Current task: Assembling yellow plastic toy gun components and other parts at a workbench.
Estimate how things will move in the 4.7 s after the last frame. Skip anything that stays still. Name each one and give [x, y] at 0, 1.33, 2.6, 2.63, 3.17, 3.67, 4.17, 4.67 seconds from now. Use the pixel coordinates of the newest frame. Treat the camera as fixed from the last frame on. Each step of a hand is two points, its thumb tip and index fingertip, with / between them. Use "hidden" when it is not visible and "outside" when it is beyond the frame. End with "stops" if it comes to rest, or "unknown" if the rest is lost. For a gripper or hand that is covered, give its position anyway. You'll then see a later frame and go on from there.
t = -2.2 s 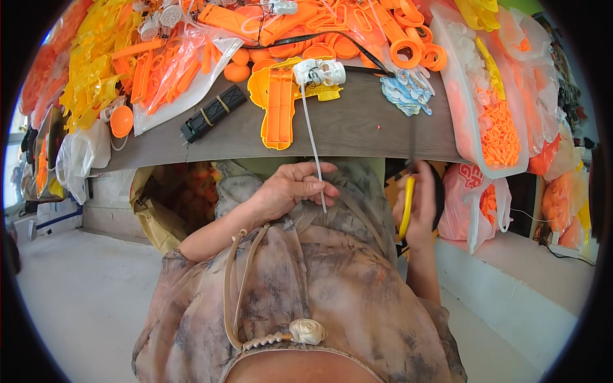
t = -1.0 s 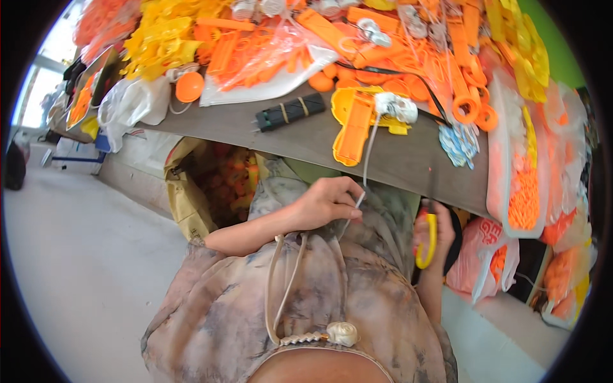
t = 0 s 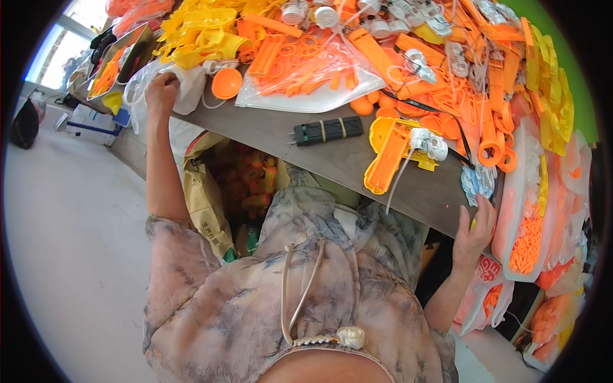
long clear plastic tube: [397, 180] [415, 184] [426, 170] [426, 170] [422, 174] [410, 170] [398, 166] [407, 170]
translucent round plastic cap: hidden hidden [445, 175] [445, 175] [438, 183] [429, 180] [425, 177] [428, 196]
left hand: [170, 81]/[172, 77] [420, 194]/[424, 186] [430, 173]/[428, 171] [430, 173]/[427, 171] [428, 176]/[428, 176] [420, 172]/[424, 171] [419, 197]/[433, 164] [423, 202]/[439, 184]
right hand: [468, 209]/[481, 195] [538, 200]/[539, 196] [458, 185]/[450, 160] [457, 185]/[450, 160] [435, 191]/[444, 170] [420, 191]/[441, 168] [430, 195]/[454, 166] [434, 198]/[436, 193]

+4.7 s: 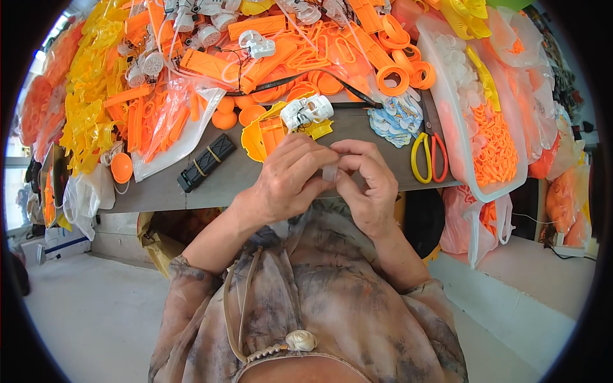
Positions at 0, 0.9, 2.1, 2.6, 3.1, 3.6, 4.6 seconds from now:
yellow toy gun half with orange insert: [271, 136] [271, 136] [267, 152] [267, 157] [266, 154] [266, 158] [275, 161]
long clear plastic tube: [304, 153] [329, 148] [322, 148] [320, 153] [323, 143] [323, 144] hidden
translucent round plastic cap: [329, 173] hidden [318, 129] stops
left hand: [330, 180]/[332, 156] [319, 144]/[322, 122] [307, 128]/[317, 117] [307, 131]/[320, 121] [309, 121]/[315, 113] [307, 125]/[315, 117] [304, 131]/[326, 115]
right hand: [340, 170]/[337, 165] [329, 133]/[332, 131] [333, 143]/[323, 128] [329, 150]/[320, 128] [323, 153]/[318, 123] [325, 155]/[318, 124] [315, 136]/[328, 122]

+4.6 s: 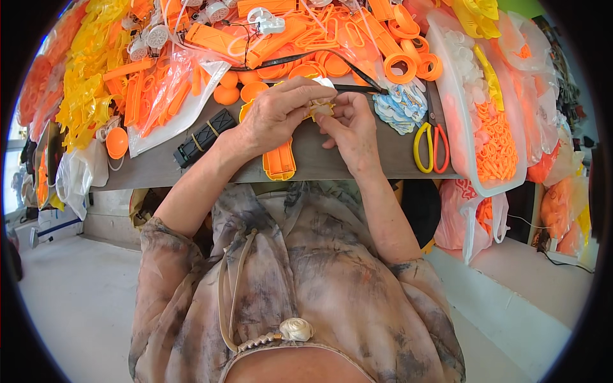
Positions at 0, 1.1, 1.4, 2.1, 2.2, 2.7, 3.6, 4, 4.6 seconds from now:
yellow toy gun half with orange insert: [277, 137] [281, 130] stops
white motor and pump unit: [322, 85] [301, 94] [300, 93] [307, 92] [308, 92] [314, 92] stops
left hand: [308, 110]/[332, 94] [280, 145]/[277, 117] [277, 142]/[275, 115] [269, 140]/[271, 117] [269, 138]/[272, 116] [275, 139]/[271, 110] [283, 143]/[274, 109] [285, 147]/[284, 112] [284, 141]/[296, 115]
right hand: [318, 117]/[332, 104] [304, 88]/[314, 83] [317, 93]/[318, 86] [304, 102]/[305, 95] [304, 100]/[305, 94] [488, 102]/[489, 96] [496, 104]/[498, 97] [310, 142]/[312, 128] [307, 138]/[314, 133]

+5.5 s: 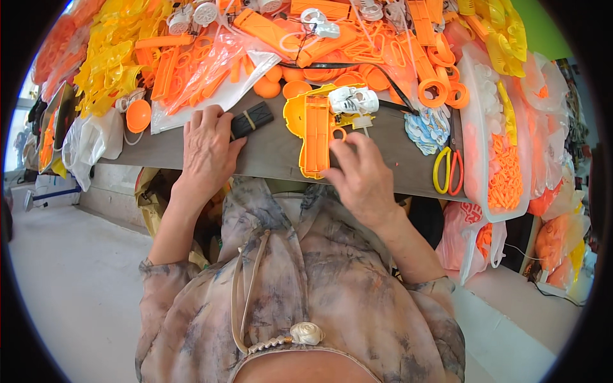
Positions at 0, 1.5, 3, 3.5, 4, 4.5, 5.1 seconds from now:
black battery pack with rubber bands: [241, 124] [301, 72] [246, 126] stops
yellow toy gun cover with vents: hidden hidden hidden hidden [124, 85] [293, 83] [321, 135]
left hand: [240, 143]/[230, 114] [308, 102]/[299, 68] [207, 104]/[203, 92] [111, 76]/[107, 69] [122, 77]/[114, 74] [178, 136]/[210, 112] [305, 168]/[303, 111]
right hand: [327, 175]/[333, 143] [303, 192]/[307, 159] [325, 172]/[337, 142] [358, 149]/[361, 134] [362, 146]/[363, 137] [355, 109]/[352, 72] [386, 126]/[379, 111]

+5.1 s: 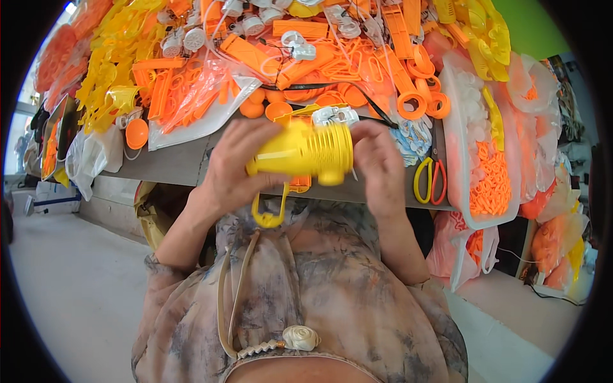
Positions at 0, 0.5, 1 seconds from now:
long clear plastic tube: [354, 173] [354, 173] [354, 157]
yellow toy gun cover with vents: [299, 153] [318, 127] [319, 127]
left hand: [286, 183]/[282, 132] [307, 151]/[298, 109] [306, 151]/[299, 111]

